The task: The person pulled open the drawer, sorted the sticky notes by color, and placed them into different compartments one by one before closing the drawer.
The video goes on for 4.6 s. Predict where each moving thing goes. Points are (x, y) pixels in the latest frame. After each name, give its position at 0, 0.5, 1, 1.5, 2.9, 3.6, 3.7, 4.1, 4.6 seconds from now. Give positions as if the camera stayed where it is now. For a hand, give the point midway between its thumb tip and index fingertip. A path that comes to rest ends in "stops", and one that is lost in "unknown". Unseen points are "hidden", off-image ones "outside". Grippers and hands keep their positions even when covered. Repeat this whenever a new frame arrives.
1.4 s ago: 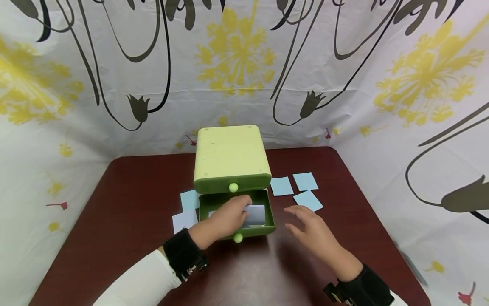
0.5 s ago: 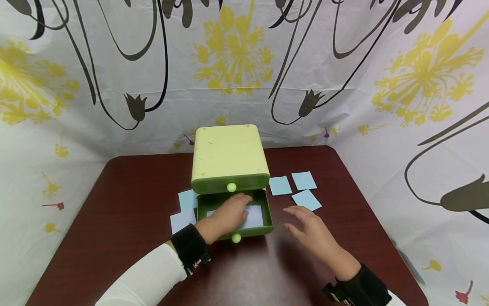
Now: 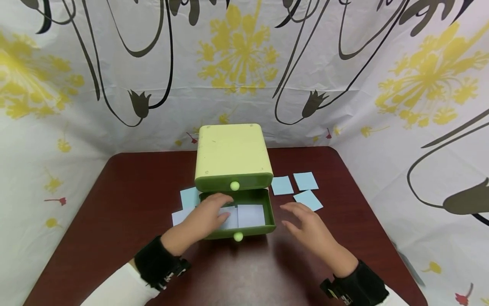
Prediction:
lavender sticky note pad: (181, 218) (181, 218) (181, 218) (183, 220) (183, 223) (173, 216) (175, 214) (201, 206) (244, 204)
left hand: (233, 208) (179, 203) (179, 212) (186, 219) (184, 222) (171, 216) (173, 214) (199, 207) (244, 206)
right hand: (284, 217) (257, 214) (219, 226) (197, 242) (207, 241) (255, 220) (261, 219) (277, 221) (293, 222)

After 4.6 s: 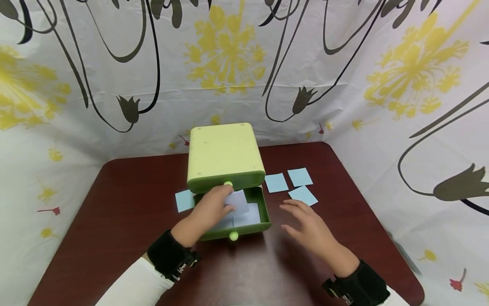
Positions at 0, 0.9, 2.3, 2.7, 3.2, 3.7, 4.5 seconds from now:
lavender sticky note pad: (235, 203) (252, 213) (245, 214) stops
left hand: (236, 205) (256, 213) (206, 205) (178, 192) (174, 162) (186, 137) (194, 132)
right hand: (285, 218) (289, 219) (278, 224) (273, 233) (259, 248) (237, 248) (226, 241)

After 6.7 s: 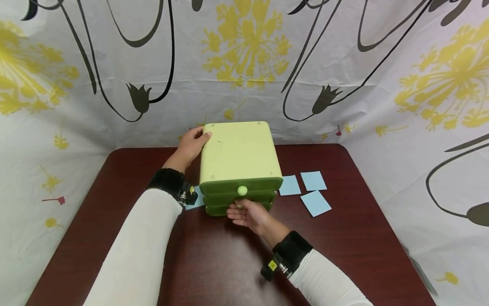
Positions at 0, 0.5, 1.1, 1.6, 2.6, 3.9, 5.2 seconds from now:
green drawer with round knob: (229, 211) (229, 211) (229, 211) (229, 211) (238, 212) (239, 231) (242, 239)
right hand: (236, 206) (236, 206) (235, 206) (239, 219) (240, 217) (242, 243) (246, 261)

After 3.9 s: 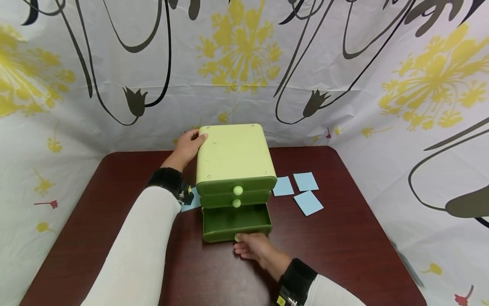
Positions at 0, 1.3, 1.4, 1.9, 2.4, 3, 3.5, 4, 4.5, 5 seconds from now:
left hand: (203, 131) (206, 131) (205, 131) (198, 131) (203, 143) (272, 211) (285, 246) (269, 247) (259, 244) (260, 248)
right hand: (238, 241) (242, 258) (247, 262) (290, 240) (321, 206) (326, 207) (321, 213) (321, 213) (323, 209) (317, 207)

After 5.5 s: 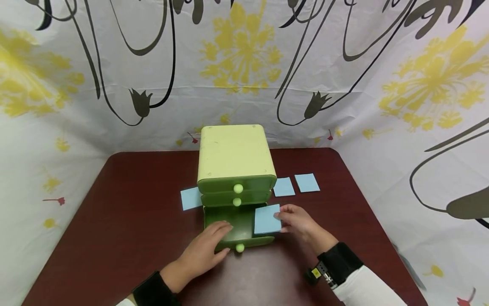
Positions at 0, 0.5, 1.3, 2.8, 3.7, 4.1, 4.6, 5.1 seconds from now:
light blue sticky note pad: (267, 219) (244, 222) (236, 224) stops
left hand: (234, 240) (211, 230) (194, 226) (184, 193) (194, 193) (194, 195) stops
right hand: (280, 215) (254, 217) (247, 219) (226, 236) (211, 244) (214, 243) (220, 239) (230, 236)

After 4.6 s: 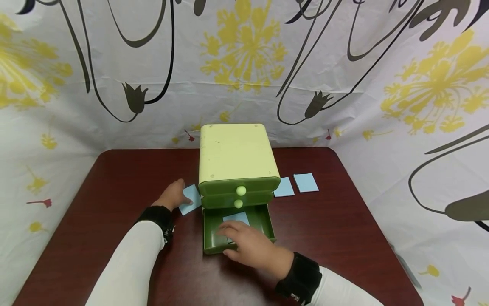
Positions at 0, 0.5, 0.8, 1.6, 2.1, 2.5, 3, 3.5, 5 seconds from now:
light blue sticky note pad: (190, 200) (189, 201) (189, 201) (182, 205) (177, 216) (198, 222) (228, 225) (236, 230) (241, 230)
left hand: (190, 196) (188, 198) (187, 198) (180, 205) (175, 216) (195, 224) (225, 229) (234, 231) (238, 225)
right hand: (222, 244) (232, 240) (235, 241) (241, 239) (255, 233) (268, 230) (281, 228) (288, 227) (293, 225)

